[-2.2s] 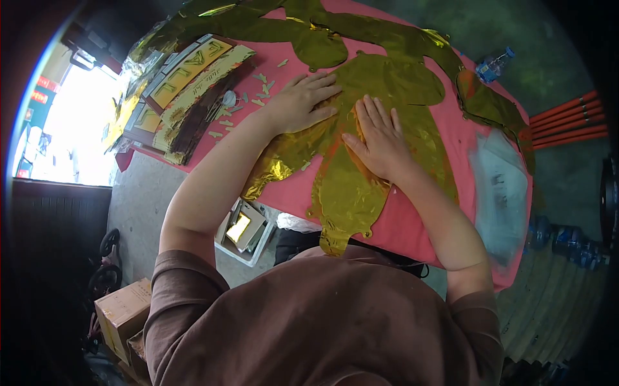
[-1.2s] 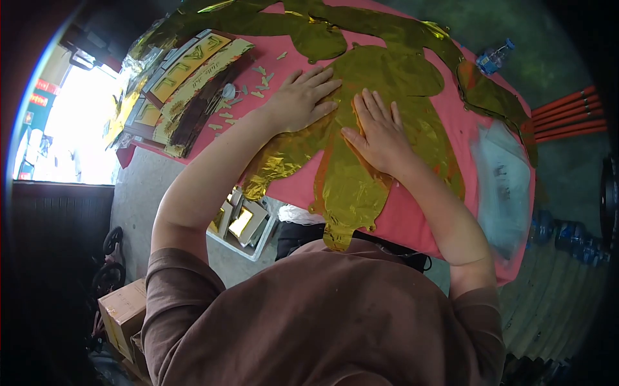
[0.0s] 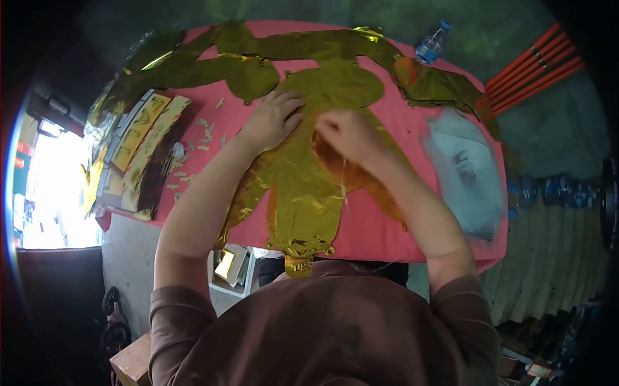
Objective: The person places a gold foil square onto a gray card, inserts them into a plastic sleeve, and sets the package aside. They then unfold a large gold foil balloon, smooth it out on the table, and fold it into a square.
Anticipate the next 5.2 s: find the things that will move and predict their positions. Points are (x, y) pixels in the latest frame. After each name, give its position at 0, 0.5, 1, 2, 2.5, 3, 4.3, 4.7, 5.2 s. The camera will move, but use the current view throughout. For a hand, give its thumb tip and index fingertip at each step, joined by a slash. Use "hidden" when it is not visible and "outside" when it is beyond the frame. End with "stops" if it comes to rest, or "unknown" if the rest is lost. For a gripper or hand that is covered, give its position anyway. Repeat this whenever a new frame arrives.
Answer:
large gold foil balloon: (435, 85) (440, 84) (434, 84) (431, 84) (420, 81) (422, 77) (374, 5) (293, 135) (291, 157)
right hand: (323, 126)/(322, 118) (402, 85)/(408, 82) (410, 77)/(417, 80) (402, 84)/(407, 86) (415, 75)/(423, 69) (432, 72)/(434, 74) unknown

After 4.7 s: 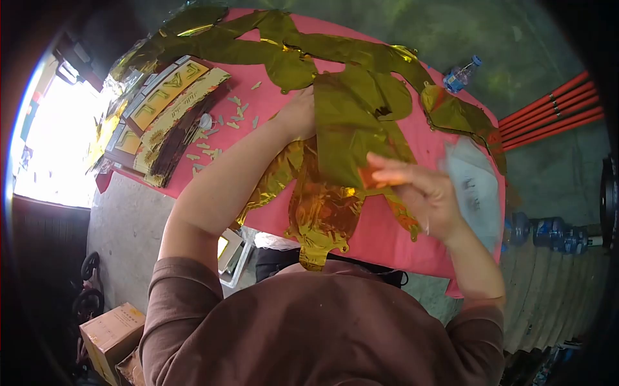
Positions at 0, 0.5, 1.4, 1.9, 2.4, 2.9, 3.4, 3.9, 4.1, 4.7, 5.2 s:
large gold foil balloon: (350, 130) (338, 150) (340, 163) (339, 166) (337, 165) (336, 160) (335, 160) (335, 160) (336, 158) (341, 156) (346, 153)
left hand: (336, 117)/(347, 99) (332, 118)/(343, 97) (329, 114)/(334, 99) (326, 110)/(335, 94) (324, 108)/(333, 96) (314, 109)/(316, 102) (311, 107)/(316, 98) (311, 108)/(317, 99) (313, 102)/(319, 93) (322, 111)/(329, 104) (346, 110)/(349, 104)
right hand: (398, 188)/(379, 173) (380, 244)/(355, 212) (331, 153)/(344, 114) (312, 152)/(334, 115) unknown

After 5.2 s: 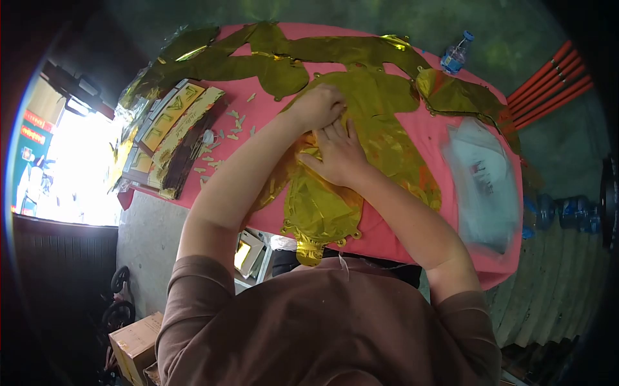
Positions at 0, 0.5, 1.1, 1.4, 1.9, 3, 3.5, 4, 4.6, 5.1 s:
large gold foil balloon: (279, 179) (279, 179) (279, 179) (403, 190) (413, 181) (321, 175) (322, 173) (320, 163) (327, 159) (326, 160)
large gold foil balloon: (343, 150) (349, 159) (348, 164) (344, 159) (345, 155) (328, 168) (327, 167) (324, 158) stops
left hand: (338, 108)/(341, 102) (354, 109)/(360, 101) (355, 107)/(360, 100) (354, 109)/(363, 100) (357, 111)/(366, 98) (340, 102)/(353, 94) (343, 106)/(344, 104) (316, 54)/(320, 53) (363, 90)/(368, 80) (362, 93)/(368, 81)
right hand: (302, 156)/(318, 114) (363, 249)/(355, 210) (421, 180)/(424, 165) (407, 153)/(417, 146) (403, 143)/(403, 127) (353, 151)/(363, 120) (346, 158)/(357, 125) (346, 159)/(356, 124) unknown

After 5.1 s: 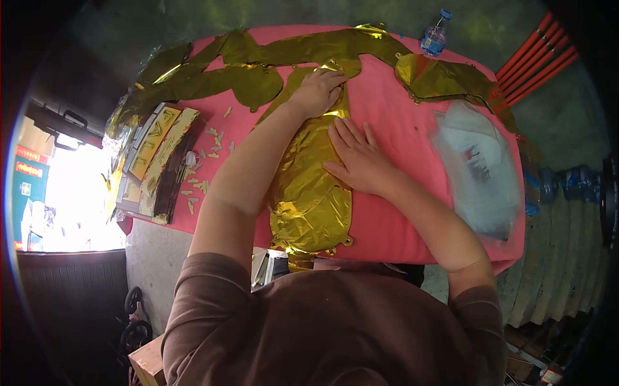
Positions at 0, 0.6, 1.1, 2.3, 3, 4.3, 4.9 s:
large gold foil balloon: (309, 166) (309, 166) (292, 176) (314, 181) (309, 173) hidden hidden
large gold foil balloon: (311, 162) (311, 162) (300, 169) (312, 172) (307, 168) (314, 168) (308, 172)
left hand: (339, 90)/(344, 77) (332, 83)/(336, 69) (252, 141)/(240, 130) (305, 190)/(290, 190) (269, 147)/(266, 140) (313, 221)/(317, 180) (328, 250)/(335, 211)
right hand: (328, 163)/(335, 126) (315, 161)/(322, 123) (314, 161)/(320, 123) (315, 164)/(319, 124) (328, 159)/(318, 122) (314, 155)/(320, 123) (315, 159)/(318, 124)

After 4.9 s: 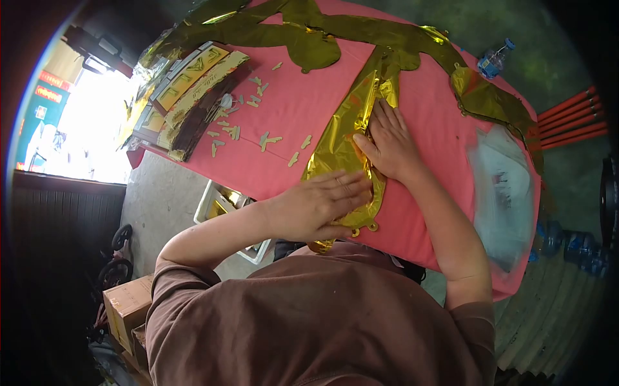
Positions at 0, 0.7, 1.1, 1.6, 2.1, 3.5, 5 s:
left hand: (350, 228)/(368, 190) (328, 142)/(342, 118) (336, 141)/(346, 111) (339, 136)/(346, 103) (344, 110)/(343, 78) (330, 156)/(335, 117) (313, 148)/(328, 128)

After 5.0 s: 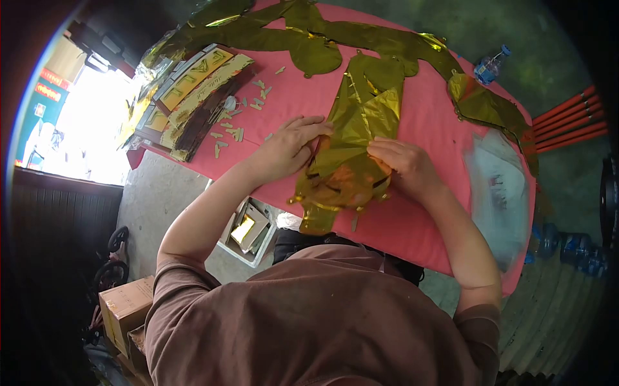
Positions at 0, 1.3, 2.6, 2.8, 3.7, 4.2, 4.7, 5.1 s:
large gold foil balloon: (356, 140) (373, 98) (370, 100) (370, 100) (368, 97) (370, 96) stops
left hand: (316, 150)/(331, 131) (343, 104)/(335, 109) unknown
right hand: (384, 161)/(374, 149) (400, 111)/(400, 120) (394, 132)/(401, 142) (397, 133)/(406, 140) (373, 131)/(385, 103) unknown

